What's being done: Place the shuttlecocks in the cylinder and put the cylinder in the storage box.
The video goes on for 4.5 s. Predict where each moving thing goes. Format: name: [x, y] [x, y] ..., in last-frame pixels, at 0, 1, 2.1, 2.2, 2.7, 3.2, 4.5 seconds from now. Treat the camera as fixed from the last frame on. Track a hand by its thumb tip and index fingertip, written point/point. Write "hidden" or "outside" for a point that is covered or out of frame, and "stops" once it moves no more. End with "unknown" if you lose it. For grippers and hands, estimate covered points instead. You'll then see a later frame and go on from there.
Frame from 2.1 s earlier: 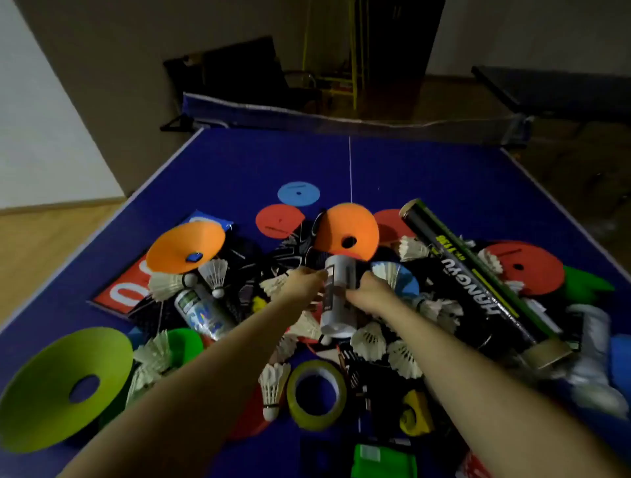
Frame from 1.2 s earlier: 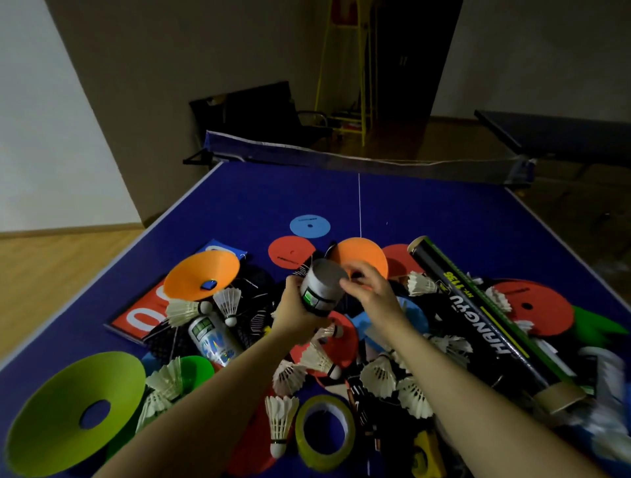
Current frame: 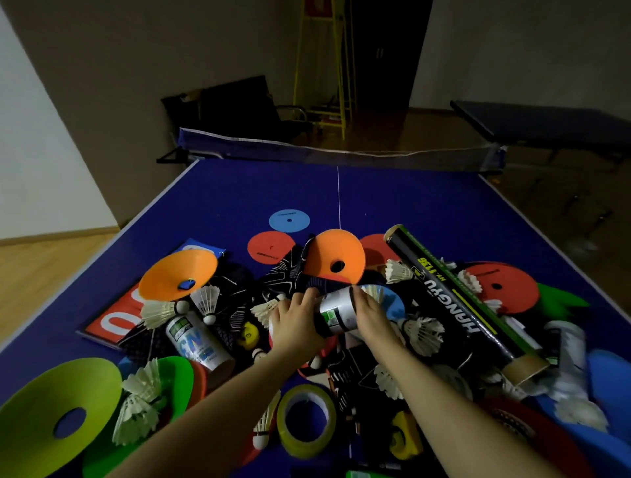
silver shuttlecock tube with black label: [320, 315] [340, 320] [324, 318] [323, 314] [314, 308] [304, 295] [16, 465]
white shuttlecock: [424, 335] [392, 294] hidden hidden hidden hidden hidden
white shuttlecock: [396, 335] [396, 335] [384, 296] [376, 292] [344, 293] hidden hidden
left hand: [331, 329]/[317, 292] [345, 336]/[330, 293] [333, 329]/[320, 293] [327, 325]/[316, 290] [323, 322]/[308, 281] [309, 321]/[285, 262] [67, 469]/[6, 453]
right hand: [351, 282]/[344, 290] [401, 295]/[404, 295] [400, 296]/[392, 288] [390, 294]/[380, 285] [349, 283]/[339, 283] [313, 274]/[306, 270] [22, 427]/[17, 435]

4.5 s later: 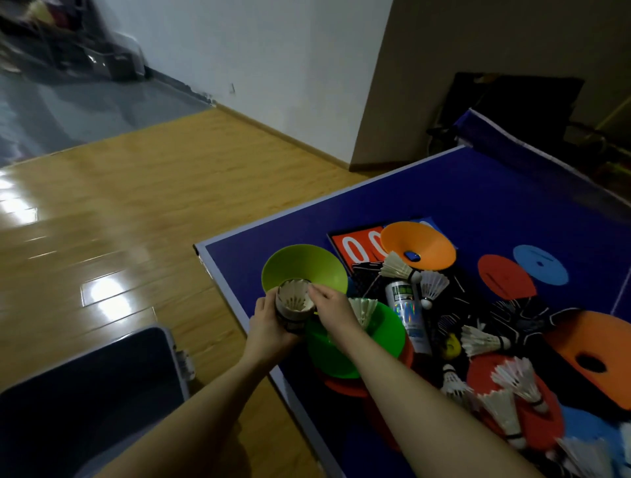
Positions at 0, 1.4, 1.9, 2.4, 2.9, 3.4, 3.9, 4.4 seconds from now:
silver shuttlecock tube with blue lettering: [408, 315] [406, 308] [408, 309] [447, 293] [484, 312] [484, 313] [494, 334] [463, 327]
left hand: [307, 331]/[287, 290] [398, 303]/[397, 299] [402, 302]/[397, 301] [476, 302]/[454, 283] [532, 322]/[487, 287] [507, 297]/[477, 315] [533, 366]/[532, 309] [512, 345]/[526, 304]
right hand: [309, 285]/[300, 286] [406, 322]/[426, 322] [410, 316]/[430, 325] [461, 324]/[472, 306] [551, 326]/[537, 321] [552, 348]/[551, 355] [557, 359]/[544, 356] [537, 384]/[530, 355]

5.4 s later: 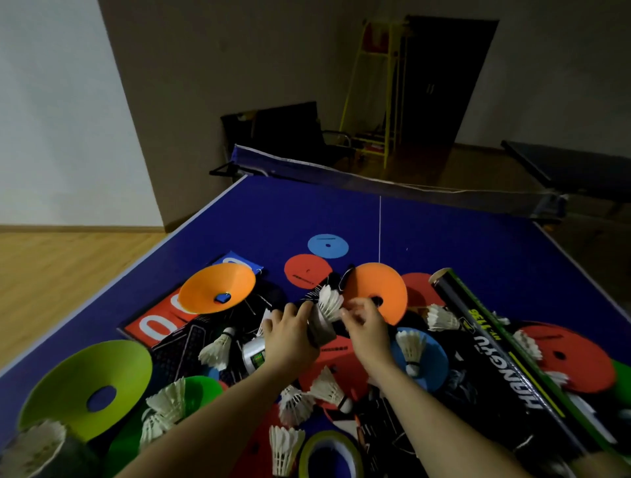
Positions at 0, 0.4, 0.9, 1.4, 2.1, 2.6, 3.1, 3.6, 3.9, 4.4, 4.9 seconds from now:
silver shuttlecock tube with blue lettering: [286, 342] [300, 348] [311, 352] [299, 351] [268, 351] [261, 351] [273, 347] [291, 346] [293, 346] [304, 354] [292, 381]
white shuttlecock: [328, 305] [339, 323] [349, 334] hidden hidden hidden hidden hidden hidden hidden hidden
white shuttlecock: hidden hidden [379, 381] [364, 324] [310, 332] hidden hidden hidden hidden hidden hidden
white shuttlecock: [329, 389] [329, 389] [329, 389] [329, 389] [329, 389] [323, 388] [342, 324] [333, 325] hidden hidden hidden
left hand: [316, 338]/[310, 294] [334, 348]/[325, 299] [349, 354]/[338, 307] [341, 356]/[332, 306] [301, 343]/[298, 305] [292, 346]/[295, 308] [302, 343]/[309, 305] [319, 344]/[320, 298] [331, 337]/[320, 294] [344, 349]/[326, 299] [316, 357]/[284, 310]
right hand: [342, 307]/[343, 308] [356, 324]/[350, 335] [383, 375]/[378, 359] [377, 318]/[372, 325] [335, 329]/[321, 326] [333, 387]/[328, 375] [349, 321]/[348, 332] [333, 321]/[318, 322] [339, 325]/[328, 334] [337, 330]/[328, 342] [298, 343]/[308, 314]

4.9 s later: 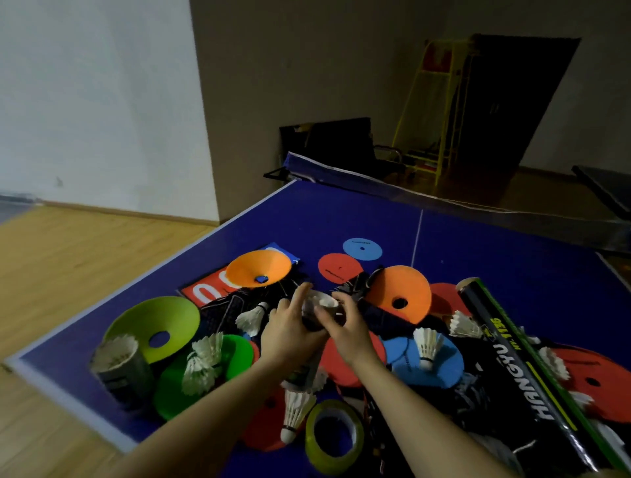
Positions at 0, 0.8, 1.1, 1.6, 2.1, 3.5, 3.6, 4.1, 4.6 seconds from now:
silver shuttlecock tube with black label: [123, 373] [127, 365] [128, 362] [57, 384] outside outside outside outside outside
silver shuttlecock tube with blue lettering: [309, 340] [104, 388] [67, 400] outside outside outside outside stops
left hand: [331, 323]/[310, 281] [114, 348]/[77, 332] [77, 359]/[34, 351] [4, 414]/outside outside outside outside outside outside
right hand: [317, 307]/[330, 289] [139, 350]/[139, 334] [123, 367]/[122, 363] [50, 379]/[61, 374] outside outside outside outside outside

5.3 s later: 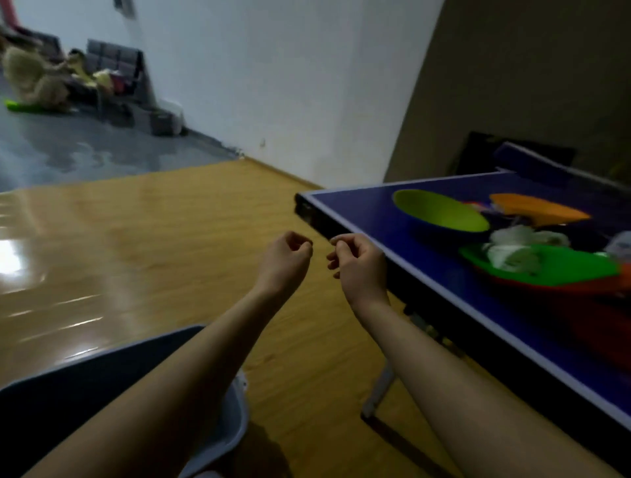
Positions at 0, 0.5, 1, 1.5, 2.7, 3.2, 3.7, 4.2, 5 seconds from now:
left hand: [309, 242]/[314, 241] [595, 241]/[599, 245] outside outside unknown
right hand: [339, 239]/[328, 242] outside/[630, 238] outside outside unknown

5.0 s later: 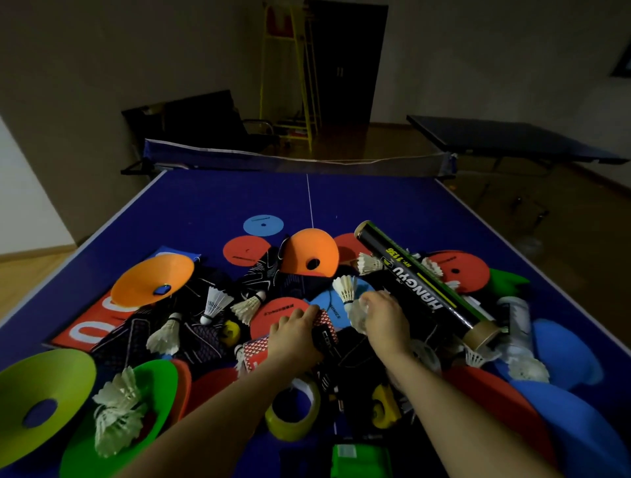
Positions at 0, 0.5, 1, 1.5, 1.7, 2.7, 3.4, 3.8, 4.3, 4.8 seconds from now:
red patterned shuttlecock tube: [286, 342] [310, 316] [300, 293] [290, 285] [283, 295] [180, 308] [184, 305] [212, 311] [247, 310] [249, 327]
white shuttlecock: [359, 314] [341, 291] hidden hidden hidden hidden hidden hidden hidden hidden
white shuttlecock: [345, 291] [342, 288] [340, 285] [338, 275] [327, 270] hidden hidden hidden hidden hidden
white shuttlecock: [247, 307] [247, 307] [247, 307] [247, 307] [247, 307] [248, 309] [246, 290] [268, 271] [278, 277] hidden
left hand: [325, 348]/[319, 300] [342, 320]/[323, 279] [330, 300]/[314, 265] [318, 292]/[306, 262] [313, 298]/[298, 266] [215, 302]/[203, 266] [218, 306]/[209, 270] [243, 310]/[234, 276] [282, 309]/[259, 270] [282, 318]/[264, 286]
right hand: [370, 301]/[363, 299] [351, 281]/[340, 280] [344, 267]/[341, 264] [339, 263]/[339, 268] [332, 261]/[331, 265] [253, 297]/[249, 297] [251, 295]/[244, 273] [272, 268]/[272, 272] [290, 274]/[285, 271] [289, 294]/[282, 300]

